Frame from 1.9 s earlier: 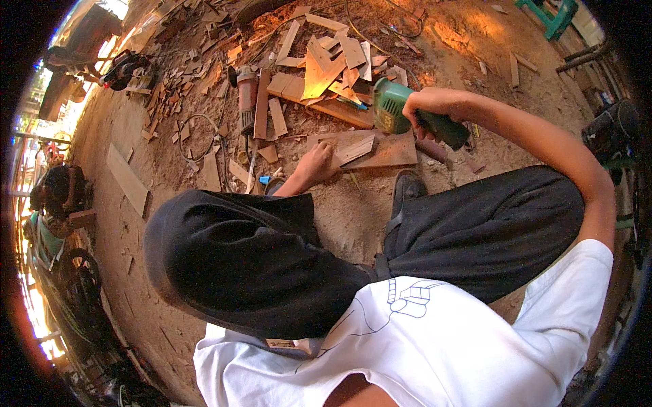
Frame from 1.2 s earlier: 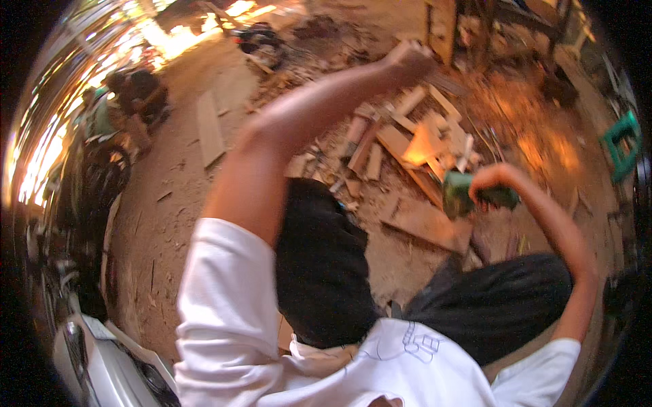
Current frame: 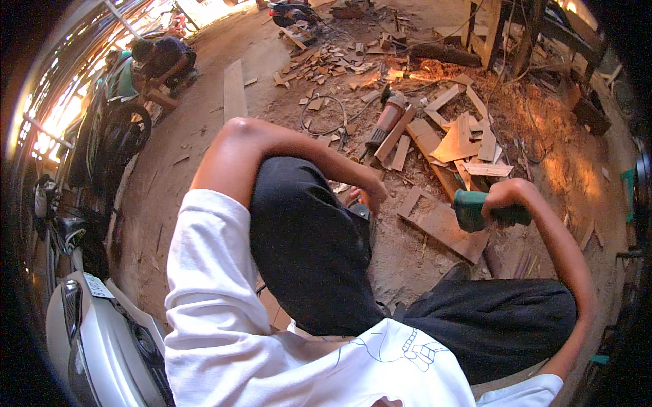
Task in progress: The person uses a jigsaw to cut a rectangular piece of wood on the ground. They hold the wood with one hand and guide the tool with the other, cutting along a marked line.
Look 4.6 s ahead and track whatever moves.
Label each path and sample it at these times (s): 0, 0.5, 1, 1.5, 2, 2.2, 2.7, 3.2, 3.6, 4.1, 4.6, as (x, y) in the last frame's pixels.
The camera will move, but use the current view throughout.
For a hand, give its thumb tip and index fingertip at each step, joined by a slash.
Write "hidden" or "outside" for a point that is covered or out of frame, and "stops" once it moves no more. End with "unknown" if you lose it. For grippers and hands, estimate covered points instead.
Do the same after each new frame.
green power drill: (483, 211) (484, 208) (484, 208) (484, 214) (483, 214) (483, 222) (486, 224) (470, 221) stops
left hand: (367, 213)/(358, 203) (357, 209)/(351, 195) (356, 203)/(346, 191) (360, 200)/(346, 188) (359, 197)/(347, 186) (354, 199)/(344, 188) (354, 190)/(350, 180) (358, 186)/(355, 177) (360, 183)/(358, 174) (458, 163)/(471, 139) (505, 108)/(514, 88)
right hand: (487, 220)/(493, 223) (490, 216)/(496, 221) (490, 219)/(497, 220) (492, 226)/(501, 224) (496, 225)/(499, 226) (489, 235)/(494, 231) (491, 237)/(496, 234) (473, 232)/(479, 228) (480, 235)/(483, 235) (477, 236)/(482, 236) (486, 244)/(490, 245)

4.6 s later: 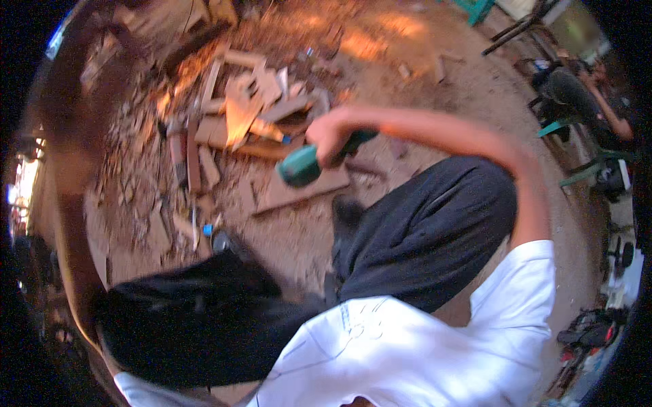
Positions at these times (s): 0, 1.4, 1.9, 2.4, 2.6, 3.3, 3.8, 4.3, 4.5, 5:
green power drill: (312, 161) (320, 159) (320, 164) (321, 158) (327, 155) (328, 147) (322, 152) (306, 150) (301, 148) (311, 147)
left hand: (194, 69)/(192, 40) (108, 263)/(101, 253) (116, 275)/(111, 266) (104, 198)/(101, 188) (101, 136)/(101, 127) (249, 178)/(250, 185) (255, 181)/(252, 190) (254, 180)/(252, 189) (252, 182)/(251, 190) (250, 186)/(250, 193)
right hand: (339, 169)/(346, 164) (342, 164)/(348, 151) (341, 167)/(347, 153) (345, 161)/(351, 153) (348, 159)/(354, 152) (351, 153)/(356, 149) (334, 164)/(344, 166) (317, 161)/(328, 164) (310, 159)/(322, 162) (320, 157)/(330, 161)

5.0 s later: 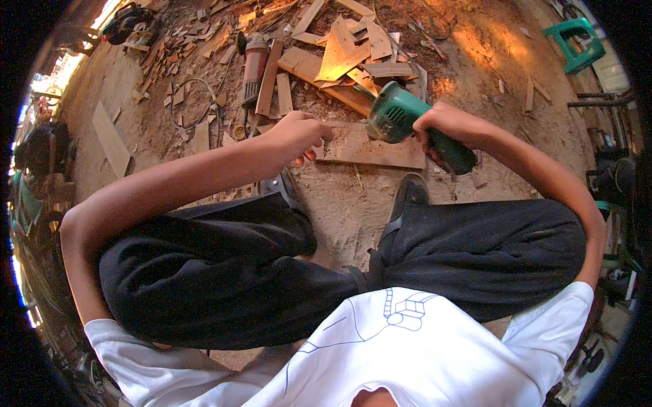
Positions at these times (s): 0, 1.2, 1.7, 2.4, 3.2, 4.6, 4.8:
green power drill: (410, 118) (433, 126) (444, 132) (447, 138) (443, 134) (437, 130) (436, 129)
left hand: (331, 133)/(323, 140) (332, 135)/(325, 140) (335, 133)/(330, 140) (319, 133)/(313, 139) (318, 129)/(322, 131) (327, 124)/(328, 128) (324, 126)/(325, 130)
right hand: (416, 131)/(422, 140) (446, 146)/(449, 151) (455, 148)/(460, 158) (443, 153)/(448, 156) (443, 150)/(445, 152) (432, 147)/(434, 147) (433, 144)/(433, 144)

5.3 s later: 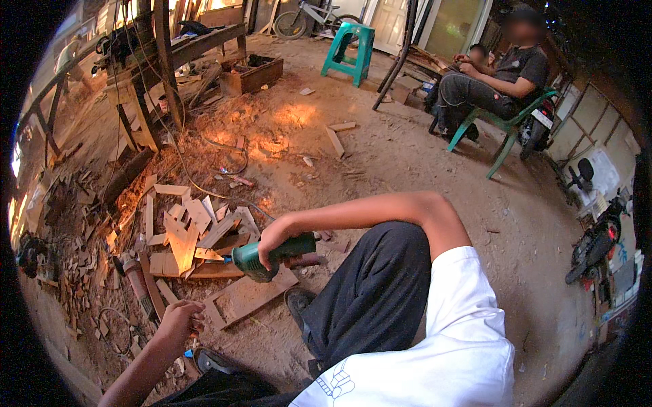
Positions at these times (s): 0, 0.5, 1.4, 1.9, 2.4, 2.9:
left hand: (197, 306)/(202, 308) (183, 282)/(177, 263) (211, 313)/(202, 299) (215, 330)/(206, 325) stops

